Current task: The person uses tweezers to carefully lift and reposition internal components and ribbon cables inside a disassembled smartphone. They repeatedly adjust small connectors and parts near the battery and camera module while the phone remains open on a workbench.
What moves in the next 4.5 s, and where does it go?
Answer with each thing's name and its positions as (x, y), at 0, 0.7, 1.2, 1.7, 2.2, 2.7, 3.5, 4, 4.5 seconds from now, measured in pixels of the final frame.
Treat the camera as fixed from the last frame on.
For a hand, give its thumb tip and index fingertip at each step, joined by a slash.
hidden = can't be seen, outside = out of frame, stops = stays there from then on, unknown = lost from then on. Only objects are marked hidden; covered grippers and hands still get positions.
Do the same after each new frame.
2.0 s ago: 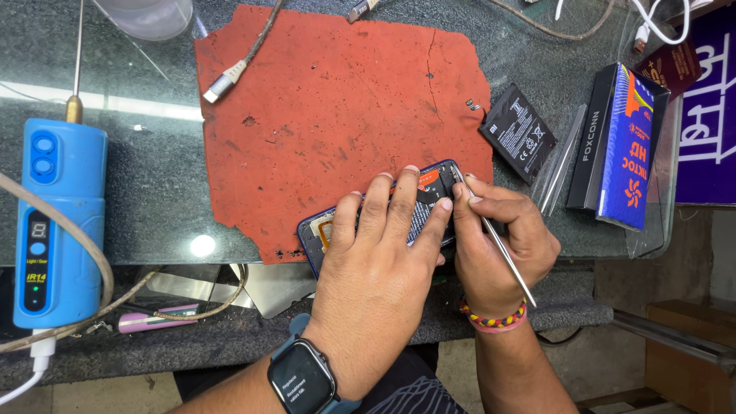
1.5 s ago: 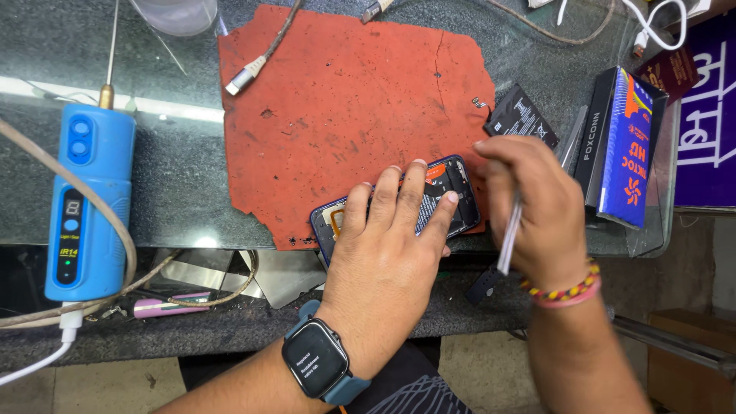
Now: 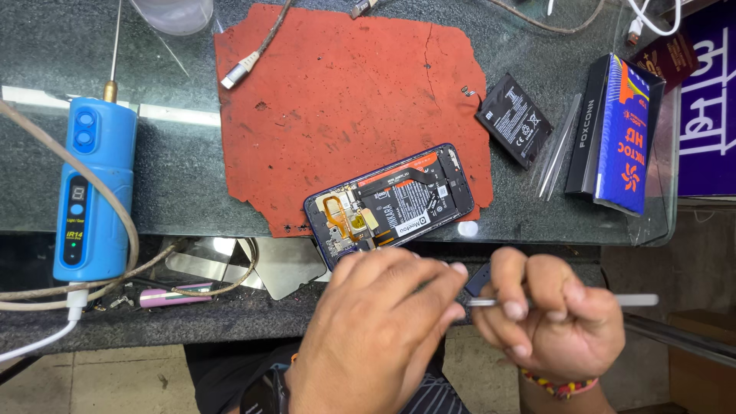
opened smartphone with exposed battery: (389, 207) (389, 207) (399, 211) (385, 195) (380, 163) (379, 156) stops
metal tweezers: (561, 301) (550, 340) (551, 273) (486, 163) (513, 247) (506, 263) (493, 260) (489, 250) (482, 245)
left hand: (453, 321)/(460, 278) (372, 340)/(347, 336) (358, 287)/(350, 199) (400, 292)/(384, 253) (420, 254)/(411, 174) (409, 231)/(425, 178) (399, 232)/(423, 177) stops
right hand: (583, 288)/(562, 319) (527, 343)/(526, 345) (521, 259)/(533, 253) (447, 159)/(459, 148) (466, 219)/(492, 219) (464, 225)/(483, 236) (455, 215)/(476, 231) (454, 211)/(470, 224) (449, 210)/(463, 220)

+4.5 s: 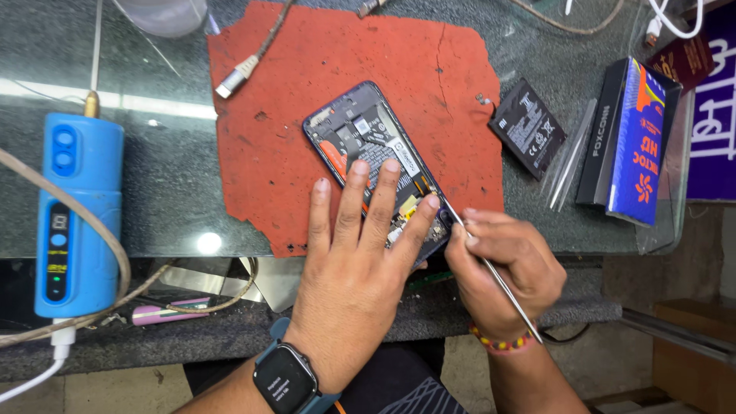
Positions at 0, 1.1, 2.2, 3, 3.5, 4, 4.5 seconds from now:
metal tweezers: (492, 270) (496, 280) (482, 239) (472, 222) (462, 199) (457, 209) (445, 180)
left hand: (401, 255)/(431, 199) (402, 257)/(432, 201) (402, 256)/(425, 199) (400, 259)/(417, 201) stops
right hand: (457, 230)/(473, 242) (458, 234)/(477, 251) (436, 201)/(459, 212) (430, 183)/(446, 189) (419, 162)/(437, 169) (413, 168)/(431, 174) (404, 146)/(420, 151)

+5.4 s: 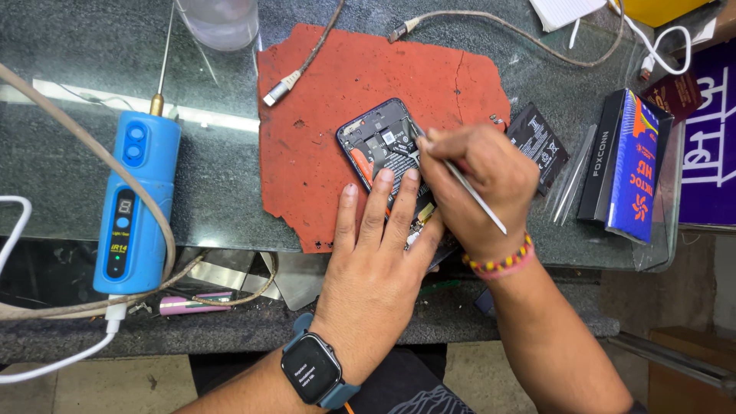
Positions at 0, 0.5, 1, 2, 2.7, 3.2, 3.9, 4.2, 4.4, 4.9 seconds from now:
metal tweezers: (459, 177) (466, 189) (487, 220) (542, 275) (550, 318) (545, 327) (523, 307) (532, 303) (531, 308) (537, 316)
left hand: (416, 258)/(437, 207) (417, 256)/(433, 204) (418, 257)/(436, 206) (415, 256)/(443, 205) (430, 284)/(439, 194) (399, 283)/(395, 224) (404, 273)/(410, 219) (389, 274)/(389, 256) (381, 267)/(401, 235) (384, 267)/(416, 233)
right hand: (422, 142)/(439, 151) (427, 155)/(442, 157) (445, 184)/(461, 188) (499, 233)/(516, 242) (507, 277)/(523, 289) (504, 285)/(521, 286) (481, 278)/(499, 276) (493, 274)/(508, 275) (493, 277)/(507, 280) (501, 287)/(515, 286)

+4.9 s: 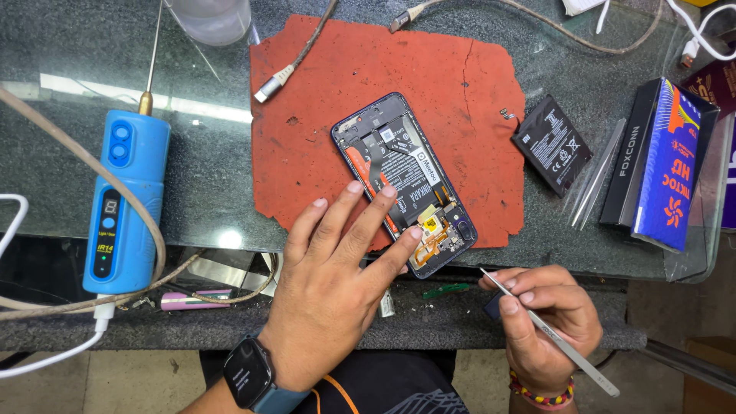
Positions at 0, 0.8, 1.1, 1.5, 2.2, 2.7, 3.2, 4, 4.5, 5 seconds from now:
opened smartphone with exposed battery: (404, 185) (404, 185) (407, 189) (406, 198) (406, 199) (407, 201) (406, 199) (403, 208) stops
metal tweezers: (547, 330) (550, 349) (555, 352) (552, 347) (539, 342) (550, 340) (541, 314) (525, 314) (519, 301) (517, 307)
left hand: (381, 271)/(414, 237) (342, 171)/(327, 140) (349, 132)/(330, 138) (320, 169)/(318, 169) (326, 218)/(335, 206) (428, 285)/(433, 236) (464, 293)/(471, 232) (467, 283)/(470, 223) stops
right hand: (509, 296)/(525, 297) (507, 313)/(524, 313) (511, 316)/(529, 317) (509, 312)/(527, 312) (497, 306)/(511, 307) (508, 300)/(528, 311) (496, 265)/(519, 281) (489, 256)/(506, 278) (487, 245)/(504, 265) (487, 246)/(502, 269)

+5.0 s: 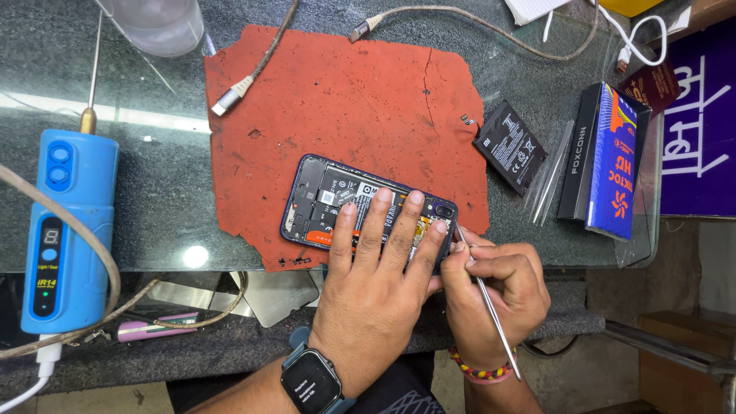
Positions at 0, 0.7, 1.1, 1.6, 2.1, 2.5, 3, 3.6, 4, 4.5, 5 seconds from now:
metal tweezers: (488, 301) (484, 292) (483, 283) (484, 280) (534, 276) (530, 345) (542, 330) (506, 303) (495, 302) (509, 293) (498, 294)
left hand: (437, 281)/(437, 222) (432, 278)/(437, 219) (433, 277)/(436, 221) (434, 278)/(435, 219) (442, 281)/(438, 221) (436, 357)/(442, 333) (402, 341)/(382, 324) (403, 276)/(400, 227) (402, 276)/(402, 222) stops
right hand: (455, 243)/(471, 265) (453, 239)/(470, 259) (453, 231)/(470, 249) (453, 231)/(468, 250) (492, 230)/(515, 244) (483, 344)/(508, 338) (491, 306)/(510, 305) (456, 287)/(483, 296) (443, 285)/(474, 297) (454, 283)/(484, 291) (448, 284)/(472, 287)

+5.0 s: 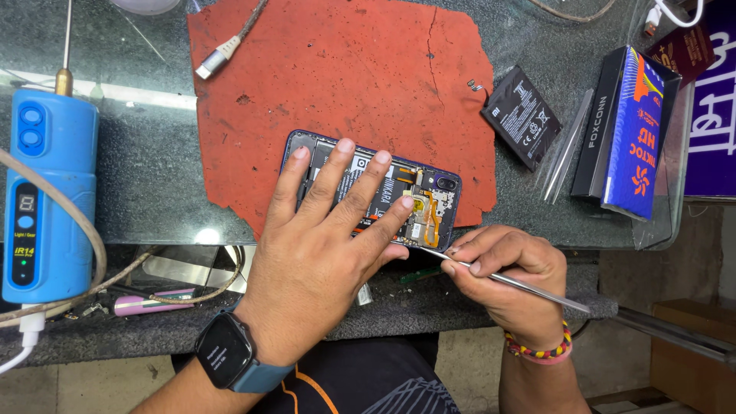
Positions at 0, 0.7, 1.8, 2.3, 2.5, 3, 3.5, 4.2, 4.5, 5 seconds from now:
metal tweezers: (505, 279) (536, 302) (515, 290) (436, 310) (440, 302) (432, 277) (590, 333) (491, 338) (531, 338) (431, 278)
left hand: (404, 259)/(407, 203) (403, 257)/(402, 202) (392, 256)/(393, 200) (389, 257)/(389, 200) (384, 259)/(394, 189) (376, 253)/(386, 178) (343, 269)/(360, 243) (319, 268)/(316, 223) (326, 258)/(307, 198) (325, 253)/(305, 199)
right hand: (453, 269)/(478, 272) (477, 277)/(503, 282) (469, 262)/(467, 263) (405, 262)/(406, 240) (407, 259)/(411, 245) (416, 252)/(424, 248) (537, 298)/(518, 304) (425, 307)/(443, 303) (538, 317)/(474, 315) (381, 265)/(410, 270)

